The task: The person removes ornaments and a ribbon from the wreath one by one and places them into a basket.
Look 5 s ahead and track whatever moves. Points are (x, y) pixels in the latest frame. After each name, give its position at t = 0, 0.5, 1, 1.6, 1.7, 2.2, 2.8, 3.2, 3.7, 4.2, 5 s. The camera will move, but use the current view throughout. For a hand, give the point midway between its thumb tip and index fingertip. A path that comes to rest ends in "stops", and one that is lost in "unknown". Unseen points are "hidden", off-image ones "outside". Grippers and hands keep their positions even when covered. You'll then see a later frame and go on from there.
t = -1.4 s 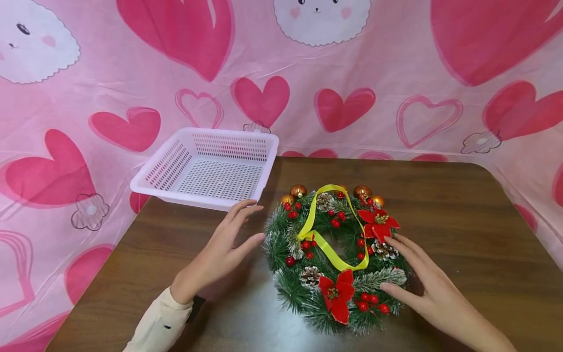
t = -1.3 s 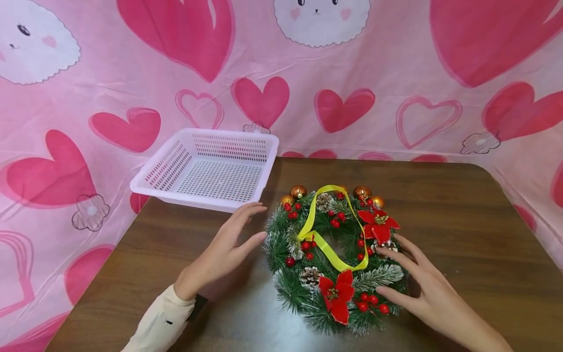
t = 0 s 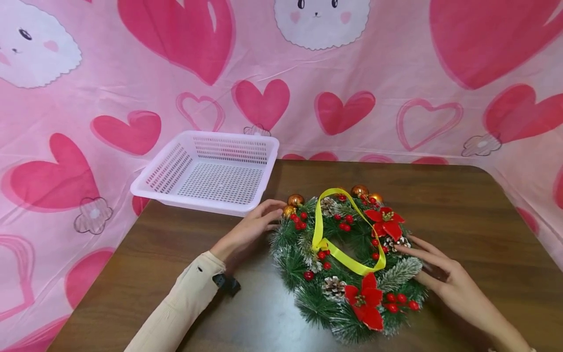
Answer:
small gold ball ornament: (289, 211) (288, 211) (284, 212) (281, 207) (280, 206) (279, 207) (278, 210) (277, 208) (275, 206) (262, 197) (239, 182)
left hand: (284, 210) (289, 211) (288, 213) (286, 208) (286, 208) (285, 209) (285, 211) (284, 211) (282, 209) (269, 197) (242, 180)

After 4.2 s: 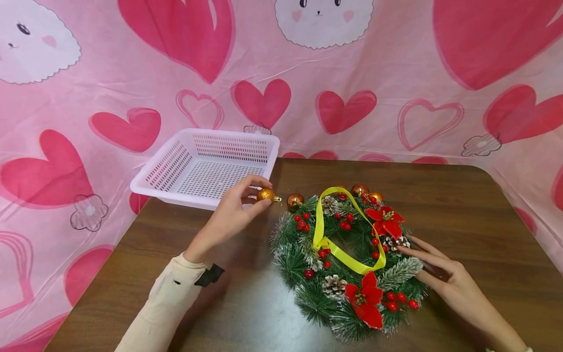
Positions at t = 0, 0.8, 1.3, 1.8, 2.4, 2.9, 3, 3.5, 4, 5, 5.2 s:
small gold ball ornament: (266, 196) (242, 180) (234, 179) (232, 182) (240, 192) stops
left hand: (270, 196) (243, 179) (235, 178) (232, 179) (232, 180) (238, 181) (239, 181) (255, 183) (278, 186) (298, 198) (299, 199)

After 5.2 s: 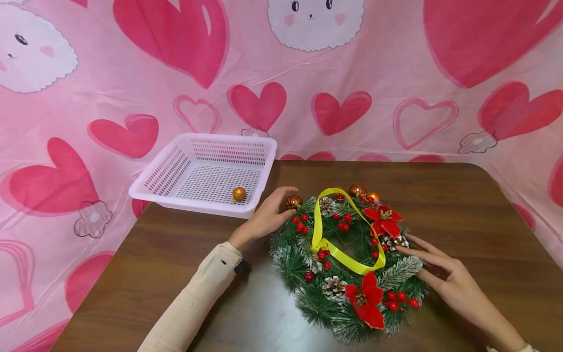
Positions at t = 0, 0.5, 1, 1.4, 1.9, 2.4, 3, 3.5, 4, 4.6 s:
shiny copper ball ornament: (294, 202) (292, 203) (290, 204) (290, 199) (291, 197) (291, 195) (291, 192) (285, 185) (277, 178) (258, 169)
left hand: (297, 201) (295, 203) (294, 205) (295, 200) (295, 196) (295, 193) (295, 191) (289, 183) (279, 176) (259, 166)

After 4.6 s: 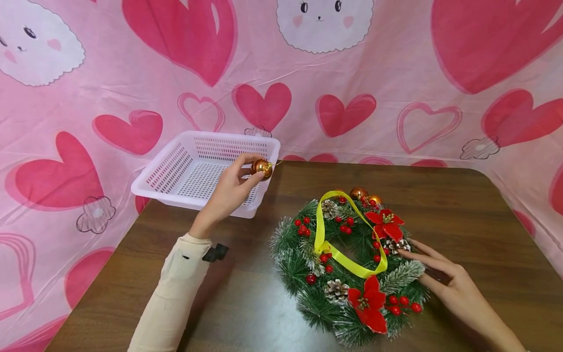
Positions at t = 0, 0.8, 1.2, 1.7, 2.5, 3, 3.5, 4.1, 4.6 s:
shiny copper ball ornament: (262, 169) (246, 166) (245, 174) hidden hidden (236, 181) stops
left hand: (263, 167) (247, 164) (246, 171) (246, 172) (271, 180) (289, 183) (310, 188) (318, 196) (323, 201)
right hand: (410, 266) (411, 266) (411, 266) (410, 266) (412, 263) (415, 258) (416, 255) (417, 257) (415, 259)

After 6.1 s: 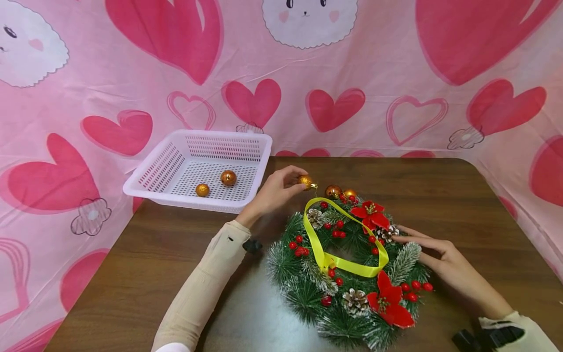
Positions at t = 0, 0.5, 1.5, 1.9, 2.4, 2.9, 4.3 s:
small gold ball ornament: (304, 181) (301, 175) (272, 154) (265, 150) (251, 149) (247, 151) (243, 198)
left hand: (308, 181) (303, 174) (274, 152) (264, 148) (251, 146) (246, 148) (240, 154)

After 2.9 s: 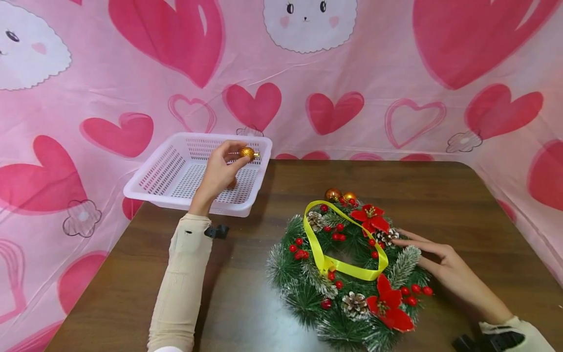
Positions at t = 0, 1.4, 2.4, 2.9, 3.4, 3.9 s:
small gold ball ornament: (247, 154) (243, 201) stops
shiny copper ball ornament: (333, 196) (333, 196) (333, 196) (333, 196) (333, 196) (319, 198)
left hand: (246, 151) (240, 157) (298, 174) (319, 178) (322, 181) (320, 187)
right hand: (405, 252) (406, 252) (405, 250) (407, 246) (406, 237) (401, 225)

